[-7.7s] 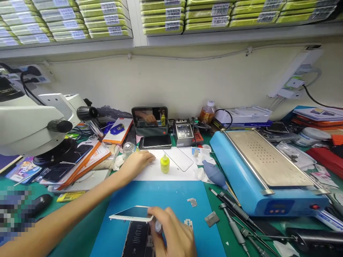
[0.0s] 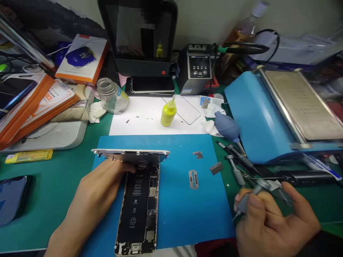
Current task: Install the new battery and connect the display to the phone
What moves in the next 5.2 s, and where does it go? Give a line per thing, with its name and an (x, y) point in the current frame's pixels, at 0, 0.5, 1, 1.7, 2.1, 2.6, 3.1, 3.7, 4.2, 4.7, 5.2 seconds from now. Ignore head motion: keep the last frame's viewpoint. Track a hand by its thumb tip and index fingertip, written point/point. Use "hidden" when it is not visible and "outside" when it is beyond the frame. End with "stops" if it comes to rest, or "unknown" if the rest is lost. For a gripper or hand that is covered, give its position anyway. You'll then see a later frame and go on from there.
white phone display assembly: (131, 156) (136, 161) (146, 149) (152, 148) (152, 146) (144, 147) (148, 148) (155, 150) (156, 149) (157, 149) (161, 147)
small metal connector cover plate: (198, 155) (198, 155) (198, 155) (176, 166) (179, 165) (178, 165) (173, 165) (151, 174) (152, 180) (153, 193) (159, 185)
gray precision screwdriver: (247, 202) (236, 177) (234, 176) (231, 174) stops
left hand: (121, 168)/(132, 173) (121, 171)/(135, 173) (141, 176)/(140, 166) (125, 165)/(140, 168) stops
right hand: (245, 189)/(278, 180) (235, 177)/(237, 164) (198, 161)/(204, 154) (182, 174)/(176, 166) (181, 179)/(175, 168) (184, 174)/(181, 167) (177, 171)/(176, 163) (162, 177)/(156, 168) (159, 177)/(159, 181) (161, 193)/(157, 193) (168, 179)/(165, 179)

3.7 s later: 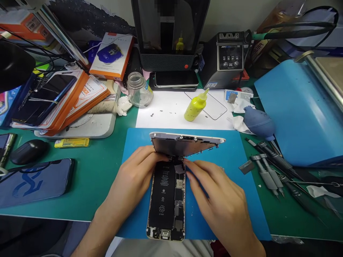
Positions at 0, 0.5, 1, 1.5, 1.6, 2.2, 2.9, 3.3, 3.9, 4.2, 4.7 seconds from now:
white phone display assembly: (183, 145) (184, 144) (184, 144) (189, 142) (190, 141) (190, 139) (186, 147) (196, 135) (206, 143) (208, 157) (209, 159)
small metal connector cover plate: (180, 168) (180, 174) (184, 187) (189, 179) (193, 179) (189, 174) (189, 179) (184, 165) stops
right hand: (192, 172)/(185, 162) (188, 171)/(188, 175) (193, 187)/(189, 186) (198, 175)/(196, 174) (201, 175)/(194, 176) (196, 182)/(196, 168) (199, 188)/(192, 184) (193, 174)/(185, 168) (197, 178)/(187, 169) (198, 185)/(185, 169) (196, 173)/(186, 167)

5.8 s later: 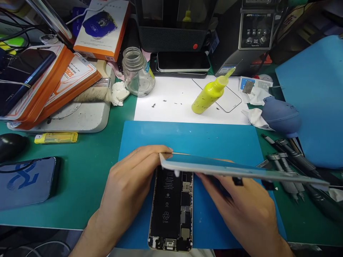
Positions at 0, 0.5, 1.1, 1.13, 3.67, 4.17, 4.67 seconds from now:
white phone display assembly: (228, 168) (225, 161) (217, 138) (217, 134) (204, 175) (184, 164) (166, 154)
small metal connector cover plate: hidden (193, 164) (187, 166) (186, 166) hidden hidden (191, 171)
gray precision screwdriver: (286, 180) (286, 180) (286, 180) (286, 180) (286, 180) (286, 180) (310, 181)
left hand: (154, 160)/(172, 161) (156, 157)/(171, 161) (157, 156)/(172, 161) (157, 156)/(173, 161) (171, 160)/(177, 161) unknown
right hand: (206, 170)/(198, 168) (203, 168)/(198, 162) (195, 173)/(190, 165) (194, 172)/(190, 164) (203, 187)/(188, 173) (277, 197)/(260, 181) (321, 182)/(306, 175)

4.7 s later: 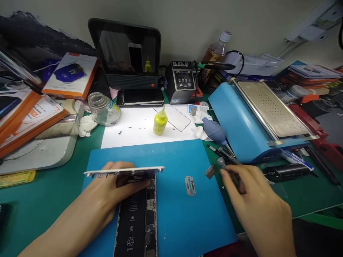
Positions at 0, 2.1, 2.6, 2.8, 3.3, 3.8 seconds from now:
white phone display assembly: (128, 173) (138, 159) (144, 157) (148, 158) (153, 180) (154, 190)
gray precision screwdriver: (230, 173) (208, 179) (197, 164) (198, 164) (208, 167) (196, 178)
left hand: (121, 184)/(153, 180) (133, 182)/(152, 175) (125, 181)/(149, 179) (126, 181)/(150, 179) (126, 185)/(141, 181) (130, 187)/(139, 181)
right hand: (228, 173)/(228, 170) (200, 177)/(210, 153) (193, 164)/(194, 147) (193, 163)/(197, 147) (202, 162)/(212, 145) (185, 170)/(189, 153)

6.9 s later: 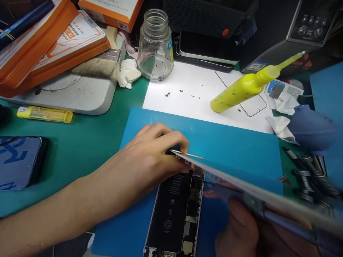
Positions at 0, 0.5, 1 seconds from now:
white phone display assembly: hidden (250, 170) (262, 180)

